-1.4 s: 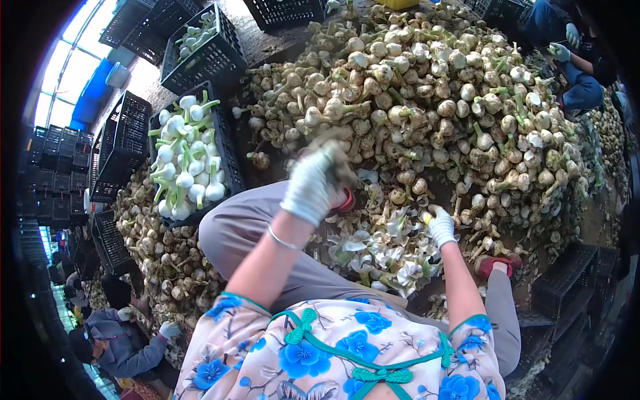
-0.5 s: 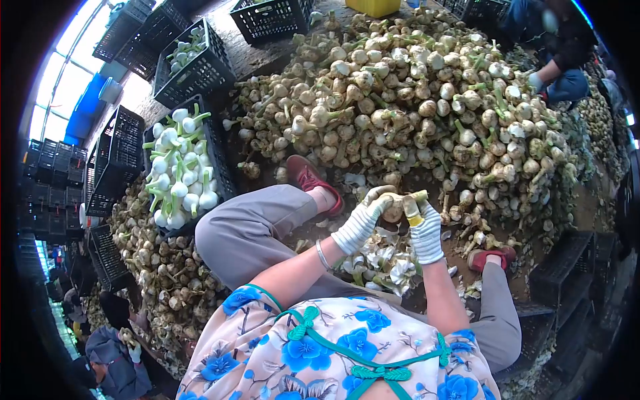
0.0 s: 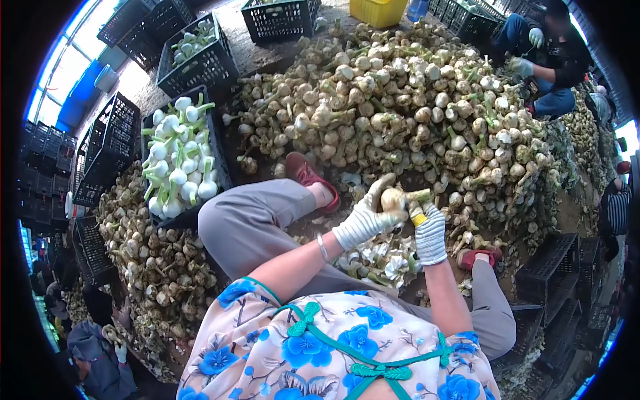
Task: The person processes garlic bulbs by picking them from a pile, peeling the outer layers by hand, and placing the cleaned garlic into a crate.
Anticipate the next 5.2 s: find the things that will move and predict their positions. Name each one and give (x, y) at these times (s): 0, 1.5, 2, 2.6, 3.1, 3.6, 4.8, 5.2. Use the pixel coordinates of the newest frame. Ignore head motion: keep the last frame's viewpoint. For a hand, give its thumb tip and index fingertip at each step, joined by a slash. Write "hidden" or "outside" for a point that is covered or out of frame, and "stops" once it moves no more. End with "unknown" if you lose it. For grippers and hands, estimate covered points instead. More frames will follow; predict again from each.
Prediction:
garlic bulb with stalk: (393, 200) (379, 191) (354, 178) hidden hidden hidden hidden hidden
garlic bulb with stalk: hidden hidden hidden hidden (432, 219) (400, 199) (396, 194) (399, 202)
left hand: (403, 211)/(396, 177) (374, 175)/(389, 174) (345, 159)/(356, 162) (291, 2)/(302, 22) (384, 185)/(381, 174) (400, 192)/(400, 184) (402, 203)/(400, 179) (402, 203)/(406, 185)
right hand: (414, 203)/(410, 200) (406, 226)/(408, 226) (418, 257)/(420, 251) (410, 242)/(411, 239) (432, 219)/(434, 210) (420, 199)/(417, 194) (414, 210)/(413, 200) (438, 192)/(433, 195)

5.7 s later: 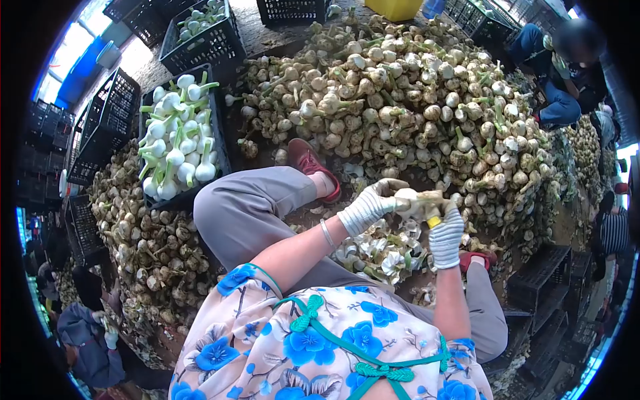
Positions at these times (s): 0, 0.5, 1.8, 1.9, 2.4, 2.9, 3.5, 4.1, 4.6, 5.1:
garlic bulb with stalk: (407, 202) (403, 214) (404, 208) (400, 210) (397, 204) (395, 205) (394, 198) (378, 184) (281, 91) hidden
left hand: (409, 203)/(409, 186) (406, 200)/(415, 204) (412, 199)/(412, 195) (409, 199)/(410, 196) (399, 188)/(409, 189) (410, 195)/(411, 183) (400, 181)/(407, 177) (375, 162)/(380, 157) (260, 82)/(272, 77) (370, 141)/(367, 130)
right hand: (433, 204)/(434, 206) (425, 209)/(425, 193) (418, 200)/(415, 203) (416, 202)/(414, 204) (425, 205)/(424, 212) (414, 203)/(407, 213) (398, 223)/(399, 215) (395, 226)/(394, 225) (392, 226)/(391, 225) (455, 220)/(459, 219)

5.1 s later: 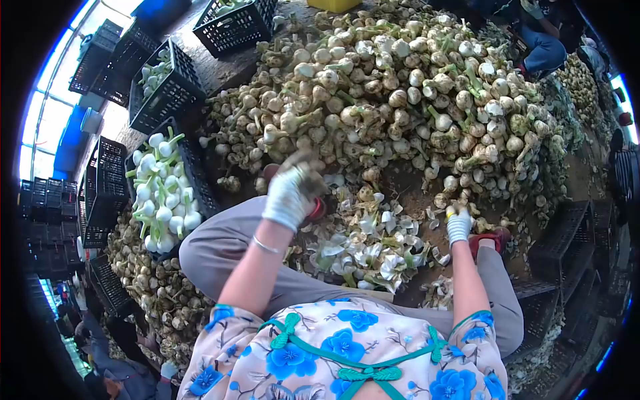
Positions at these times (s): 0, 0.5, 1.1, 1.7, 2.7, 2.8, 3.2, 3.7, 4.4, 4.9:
garlic bulb with stalk: (458, 206) (426, 189) (370, 215) (361, 206) (355, 209) (357, 208) (345, 208) (350, 220) (339, 204) (291, 115)
left hand: (311, 165)/(309, 152) (387, 212)/(382, 182) (360, 210)/(380, 198) (345, 192)/(365, 196) (357, 199)/(361, 191) (356, 202)/(363, 191) (338, 183)/(352, 178) (349, 196)/(357, 193) (325, 175)/(345, 178) (283, 118)/(292, 115)
right hand: (451, 207)/(455, 205) (426, 182)/(421, 184) (388, 206)/(384, 207) (382, 205)/(386, 189) (384, 206)/(382, 203) (393, 194)/(391, 192) (452, 255)/(439, 254) (371, 224)/(374, 216) (344, 255)/(344, 247) (392, 241)/(395, 234)

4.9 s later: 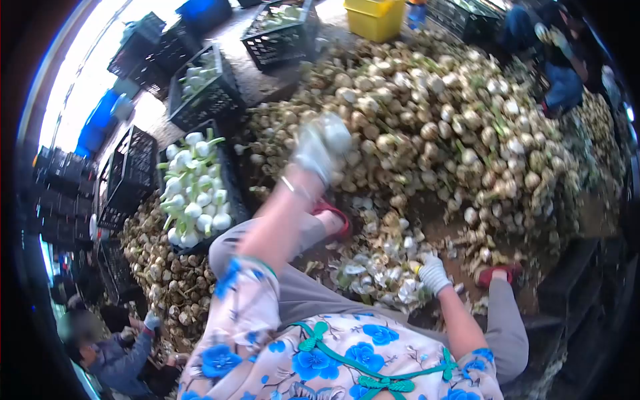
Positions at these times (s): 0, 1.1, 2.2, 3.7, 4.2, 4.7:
garlic bulb with stalk: hidden (401, 215) (400, 237) (394, 234) (381, 221) (327, 118)
left hand: (328, 138)/(336, 136) (405, 216)/(399, 205) (395, 220)/(411, 226) (399, 221)/(399, 215) (375, 203)/(385, 205) (306, 115)/(328, 112)
right hand: (413, 265)/(416, 258) (412, 229)/(418, 212) (418, 232)/(420, 223) (423, 230)/(416, 224) (400, 278)/(403, 267) (419, 261)/(421, 255)

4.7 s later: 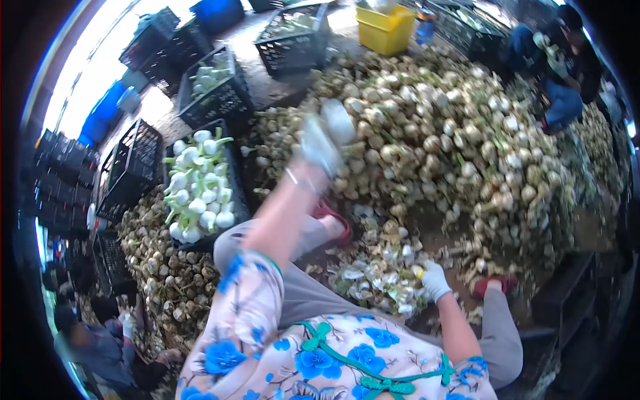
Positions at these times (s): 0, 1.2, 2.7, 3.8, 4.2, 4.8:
garlic bulb with stalk: hidden (424, 234) (403, 238) (395, 236) (391, 219) (306, 162)
left hand: (319, 120)/(339, 119) (425, 241)/(422, 220) (396, 214)/(413, 239) (401, 226)/(402, 220) (385, 205)/(396, 204) (285, 151)/(298, 152)
right hand: (417, 268)/(419, 262) (442, 231)/(433, 230) (417, 239)/(417, 230) (419, 242)/(416, 240) (398, 292)/(399, 284) (412, 263)/(410, 259)

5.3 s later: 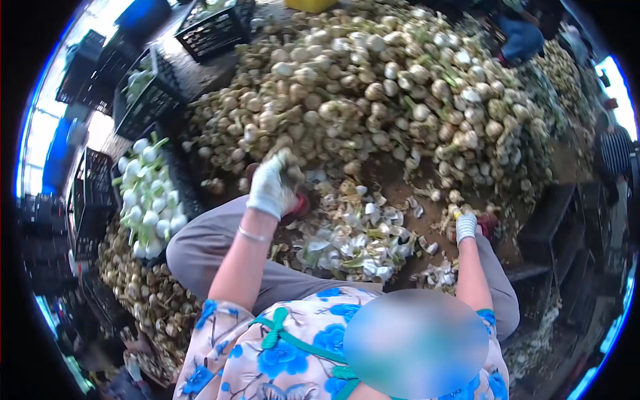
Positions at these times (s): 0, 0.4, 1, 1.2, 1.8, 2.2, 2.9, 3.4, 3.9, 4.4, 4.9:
garlic bulb with stalk: hidden (433, 195) (358, 196) (349, 197) (342, 197) (344, 201) (340, 196) (348, 207) (355, 213) (351, 211) (347, 204)
left hand: (287, 152)/(290, 146) (356, 195)/(356, 188) (364, 198)/(359, 180) (349, 191)/(357, 184) (335, 184)/(349, 183) (349, 199)/(348, 179) (347, 203)/(346, 176) (355, 213)/(356, 191) (359, 218)/(367, 200) (350, 208)/(364, 195) (346, 196)/(354, 186)
right hand: (456, 206)/(456, 211) (429, 197)/(432, 190) (375, 179)/(367, 186) (365, 186)/(361, 190) (359, 192)/(359, 183) (362, 202)/(362, 187) (382, 193)/(385, 183) (368, 195)/(370, 203) (370, 207)/(377, 207) (370, 199)/(371, 206) (366, 198)/(368, 206)

